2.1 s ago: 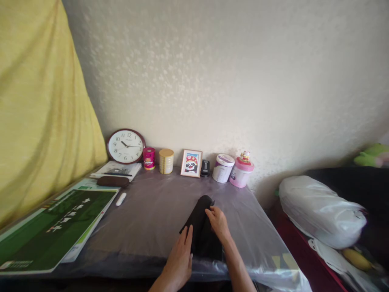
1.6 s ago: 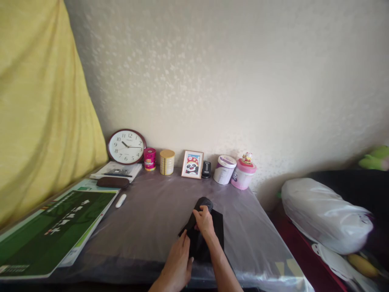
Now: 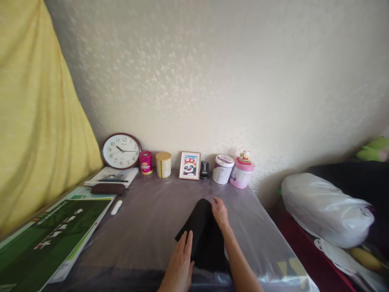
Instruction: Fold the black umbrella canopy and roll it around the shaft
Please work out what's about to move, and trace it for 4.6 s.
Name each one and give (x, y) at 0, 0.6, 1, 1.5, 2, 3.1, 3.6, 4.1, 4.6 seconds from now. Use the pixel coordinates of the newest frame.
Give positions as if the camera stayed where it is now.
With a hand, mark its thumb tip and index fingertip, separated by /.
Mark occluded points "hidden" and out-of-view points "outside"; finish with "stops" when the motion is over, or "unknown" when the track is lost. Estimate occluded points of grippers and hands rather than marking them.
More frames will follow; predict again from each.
left hand: (186, 261)/(191, 233) (187, 258)/(190, 230) (184, 262)/(188, 230) (184, 262)/(189, 232) (184, 263)/(184, 228) (182, 264)/(185, 234) (183, 261)/(186, 232) stops
right hand: (213, 202)/(211, 199) (218, 227)/(219, 223) (210, 220)/(210, 215) (195, 215)/(197, 208) (190, 218)/(187, 218) (192, 212)/(188, 215) (217, 209)/(215, 206) (216, 221)/(212, 222) (212, 222)/(208, 219)

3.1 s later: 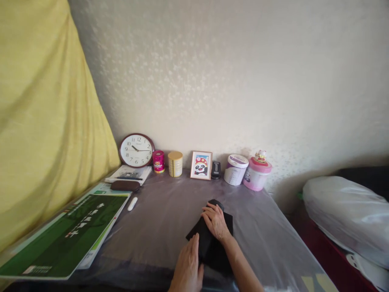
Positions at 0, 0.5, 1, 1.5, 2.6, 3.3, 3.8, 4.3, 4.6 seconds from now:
left hand: (195, 267)/(198, 236) (196, 264)/(199, 234) (197, 262)/(199, 234) (197, 261)/(199, 234) (196, 258)/(197, 235) stops
right hand: (204, 214)/(200, 217) (231, 213)/(229, 209) (230, 226)/(226, 226) (225, 226)/(221, 222) (208, 218)/(203, 219) (201, 223)/(197, 223) (206, 208)/(201, 206) (230, 221)/(225, 218) (222, 222)/(218, 217)

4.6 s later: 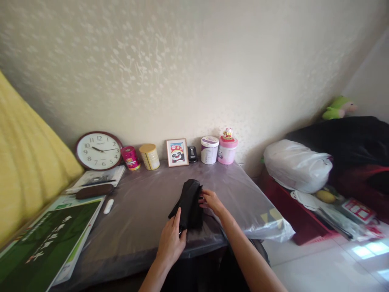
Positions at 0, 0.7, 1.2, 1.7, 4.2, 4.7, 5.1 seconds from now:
left hand: (181, 229)/(179, 208) (181, 230)/(180, 208) (180, 235)/(186, 210) (181, 232)/(188, 212) (196, 250)/(183, 228) (197, 250)/(184, 221) (197, 252)/(194, 223)
right hand: (201, 195)/(198, 192) (200, 194)/(197, 189) (197, 189)/(198, 187) (189, 191)/(198, 186) (188, 195)/(192, 190) (189, 194)/(192, 190) (192, 193)/(191, 192)

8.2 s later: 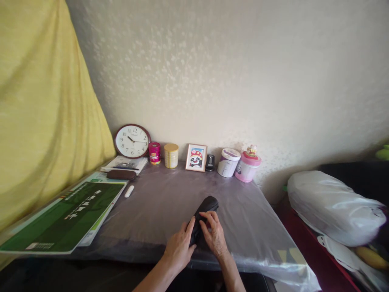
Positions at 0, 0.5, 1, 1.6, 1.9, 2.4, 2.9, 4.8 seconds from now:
black folding umbrella: (201, 219) (201, 219) (201, 220) (199, 221) (199, 221) (191, 217) (192, 216) hidden
left hand: (190, 245)/(195, 218) (190, 245)/(199, 223) (191, 248)/(193, 221) (178, 257)/(189, 224) (174, 258)/(188, 226) (170, 236)/(173, 215) (169, 234)/(176, 209) unknown
right hand: (203, 221)/(200, 214) (202, 217)/(203, 220) (196, 214)/(194, 211) (198, 216)/(192, 208) (208, 216)/(204, 210) (231, 218)/(228, 215) (232, 221)/(227, 217) unknown

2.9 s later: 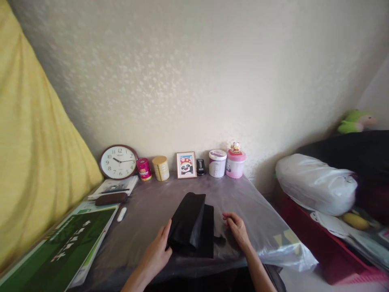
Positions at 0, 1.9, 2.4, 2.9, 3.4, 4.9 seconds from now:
black folding umbrella: (189, 223) hidden (229, 208) (242, 210) (247, 212) (257, 219)

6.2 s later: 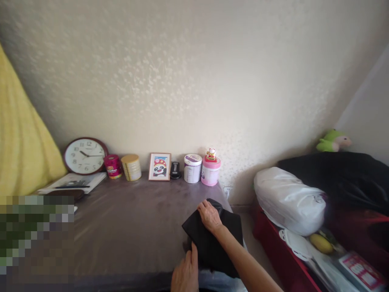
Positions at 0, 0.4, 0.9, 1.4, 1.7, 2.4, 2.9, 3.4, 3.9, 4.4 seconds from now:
left hand: (188, 280)/(195, 243) (194, 269)/(194, 240) (198, 271)/(204, 234) (194, 271)/(202, 234) (194, 270)/(200, 232) (195, 270)/(200, 232) (196, 268)/(201, 233) (194, 261)/(192, 237) (197, 274)/(204, 235) (193, 274)/(203, 234)
right hand: (199, 208)/(199, 210) (199, 209)/(198, 212) (198, 211)/(197, 213) (205, 204)/(204, 208) (230, 204)/(229, 202) (228, 226)/(227, 224) (202, 211)/(204, 211) (200, 214)/(200, 211) (197, 222)/(192, 222) (203, 209)/(199, 212)

